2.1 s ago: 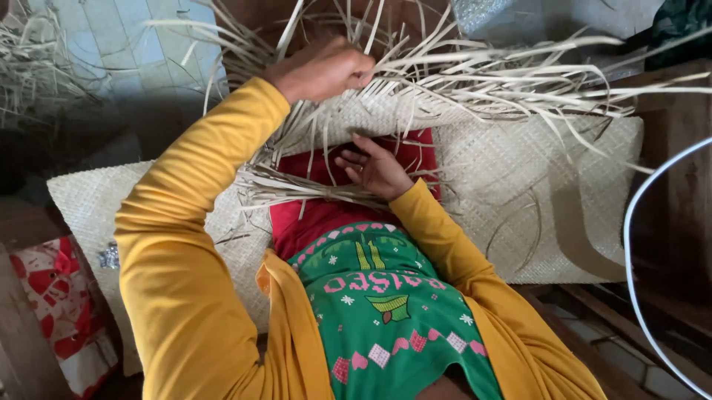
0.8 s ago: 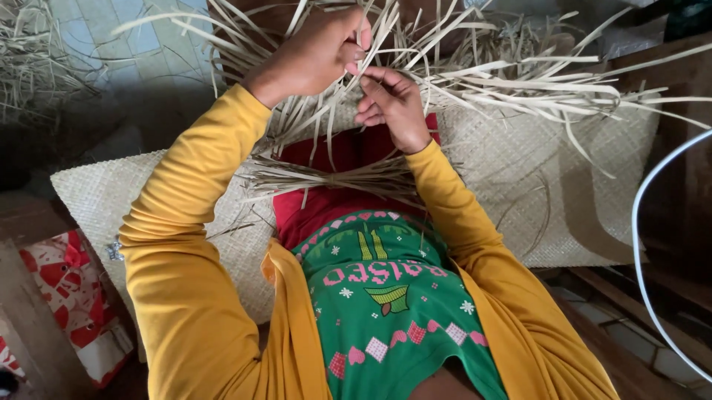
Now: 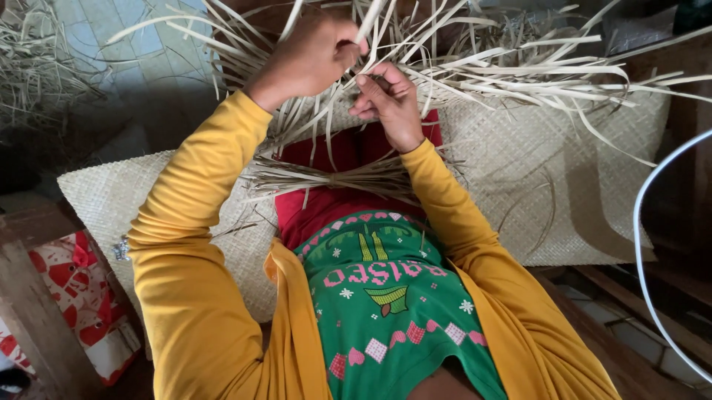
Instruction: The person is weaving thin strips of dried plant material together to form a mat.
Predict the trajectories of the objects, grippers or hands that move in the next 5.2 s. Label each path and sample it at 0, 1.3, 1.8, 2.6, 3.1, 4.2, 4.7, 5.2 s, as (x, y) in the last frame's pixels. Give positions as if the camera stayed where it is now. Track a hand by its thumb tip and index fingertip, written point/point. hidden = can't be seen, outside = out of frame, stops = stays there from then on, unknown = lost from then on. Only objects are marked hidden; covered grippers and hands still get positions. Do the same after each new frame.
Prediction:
left hand: (355, 49)/(360, 53) (366, 35)/(376, 16) (346, 65)/(338, 74) (341, 72)/(341, 73) (348, 84)/(355, 82) (341, 97)/(347, 85) (336, 90)/(346, 92) (345, 89)/(345, 84)
right hand: (361, 81)/(361, 76) (359, 78)/(359, 76) (367, 75)/(373, 41) (355, 129)/(346, 125) (350, 121)/(354, 111) stops

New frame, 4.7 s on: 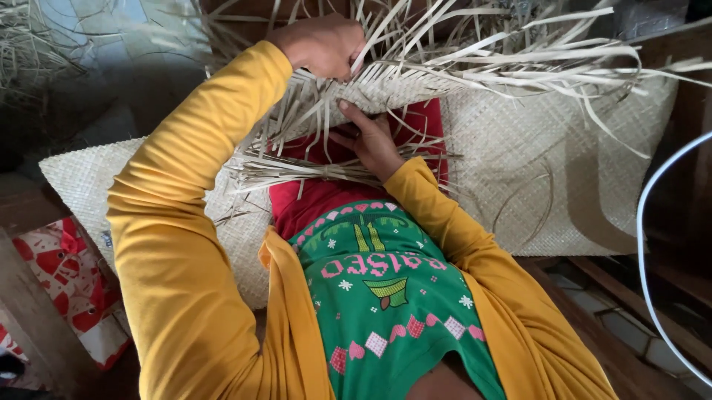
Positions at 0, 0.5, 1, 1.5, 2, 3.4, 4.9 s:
left hand: (334, 74)/(344, 76) (343, 74)/(344, 68) (342, 77)/(343, 72) (341, 88)/(346, 74) (353, 51)/(345, 39) (333, 66)/(331, 57) (335, 57)/(333, 44)
right hand: (346, 109)/(352, 98) (347, 110)/(356, 96) (348, 110)/(357, 96) (347, 111)/(356, 96) (353, 112)/(355, 100) (355, 67)/(358, 62) (347, 91)/(348, 85)

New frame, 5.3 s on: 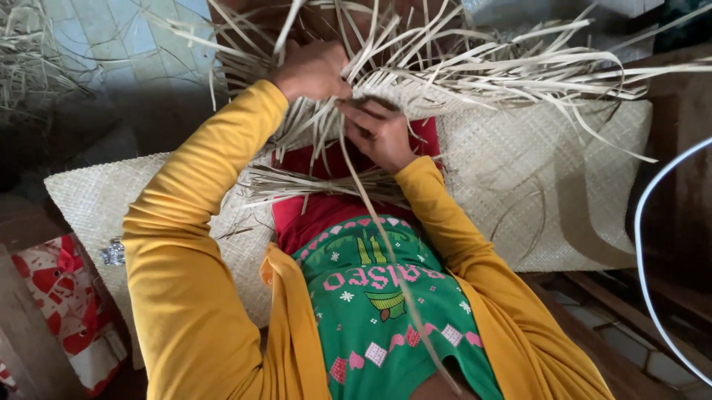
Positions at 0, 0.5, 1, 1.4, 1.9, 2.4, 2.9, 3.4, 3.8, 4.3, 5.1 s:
partly woven straw mat with loose strips: (378, 98) (382, 99) (389, 95) (393, 97) (387, 100) (387, 99) (388, 99) (387, 99) (386, 102) (381, 111) (378, 111)
left hand: (348, 96)/(333, 90) (358, 68)/(347, 70) outside (349, 55)/(344, 64) (356, 48)/(360, 48) (340, 66)/(343, 73) (349, 63)/(340, 68) (354, 72)/(357, 81) (377, 116)/(368, 99) (325, 106)/(330, 93) (323, 82)/(325, 81)
right hand: (350, 123)/(338, 104) (342, 124)/(339, 116) (342, 128)/(337, 118) (342, 129)/(338, 119) (344, 132)/(340, 123) (346, 133)/(343, 125) (347, 132)/(343, 124) (368, 123)/(363, 113) (387, 93)/(375, 88) (375, 86)/(362, 71) (369, 82)/(377, 74)

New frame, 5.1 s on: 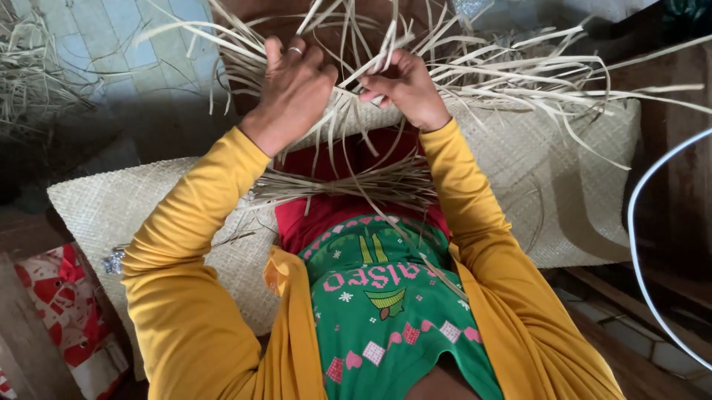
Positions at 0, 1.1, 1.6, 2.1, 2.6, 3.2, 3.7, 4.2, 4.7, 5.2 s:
left hand: (317, 84)/(319, 83) (231, 12)/(236, 13) (261, 42)/(255, 54) (313, 63)/(295, 44) (349, 122)/(363, 121) (339, 97)/(338, 107) (337, 88)/(341, 100) (346, 90)/(351, 102) (351, 93)/(358, 92) (323, 82)/(322, 82)
right hand: (363, 82)/(370, 75) (354, 70)/(357, 66) (370, 55)/(390, 64) (377, 96)/(371, 90) (374, 100)/(365, 87) (377, 112)/(364, 81) (380, 113)/(366, 88) (379, 116)/(367, 80) (382, 113)/(376, 91) (381, 103)/(370, 89)

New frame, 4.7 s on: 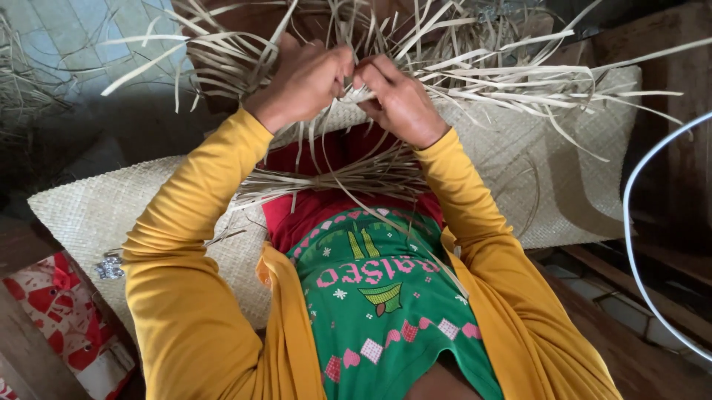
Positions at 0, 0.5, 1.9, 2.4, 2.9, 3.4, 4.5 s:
left hand: (337, 82)/(344, 80) (306, 72)/(306, 72) (314, 66)/(308, 78) (316, 69)/(310, 76) (311, 70)/(305, 78) (308, 72)/(308, 73) (321, 76)/(317, 83)
right hand: (370, 102)/(362, 80) (368, 91)/(355, 78) (334, 75)/(336, 61) (331, 62)/(333, 54) (331, 61)/(335, 51) (331, 61)/(334, 54) (336, 111)/(326, 93)

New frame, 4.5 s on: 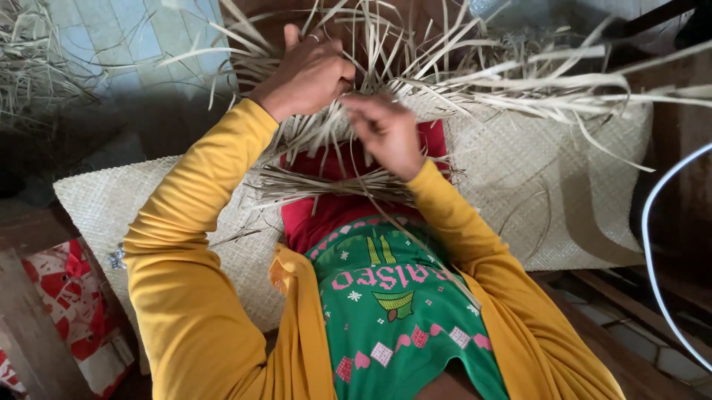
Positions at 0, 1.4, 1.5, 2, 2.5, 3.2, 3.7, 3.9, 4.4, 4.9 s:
left hand: (341, 83)/(337, 90) (343, 102)/(338, 106) (348, 104)/(342, 104) (346, 92)/(342, 105) (346, 96)/(336, 103) (347, 93)/(343, 100) (342, 99)/(346, 91) (336, 94)/(341, 93) (349, 84)/(346, 81) (340, 89)/(335, 96)
right hand: (355, 117)/(347, 99) (383, 99)/(375, 101) (411, 82)/(406, 87) (358, 110)/(363, 95) (367, 82)/(372, 77) (372, 108)/(370, 87) (371, 114)/(365, 62) (380, 115)/(366, 52) (366, 101)/(379, 51) (349, 120)/(344, 107)

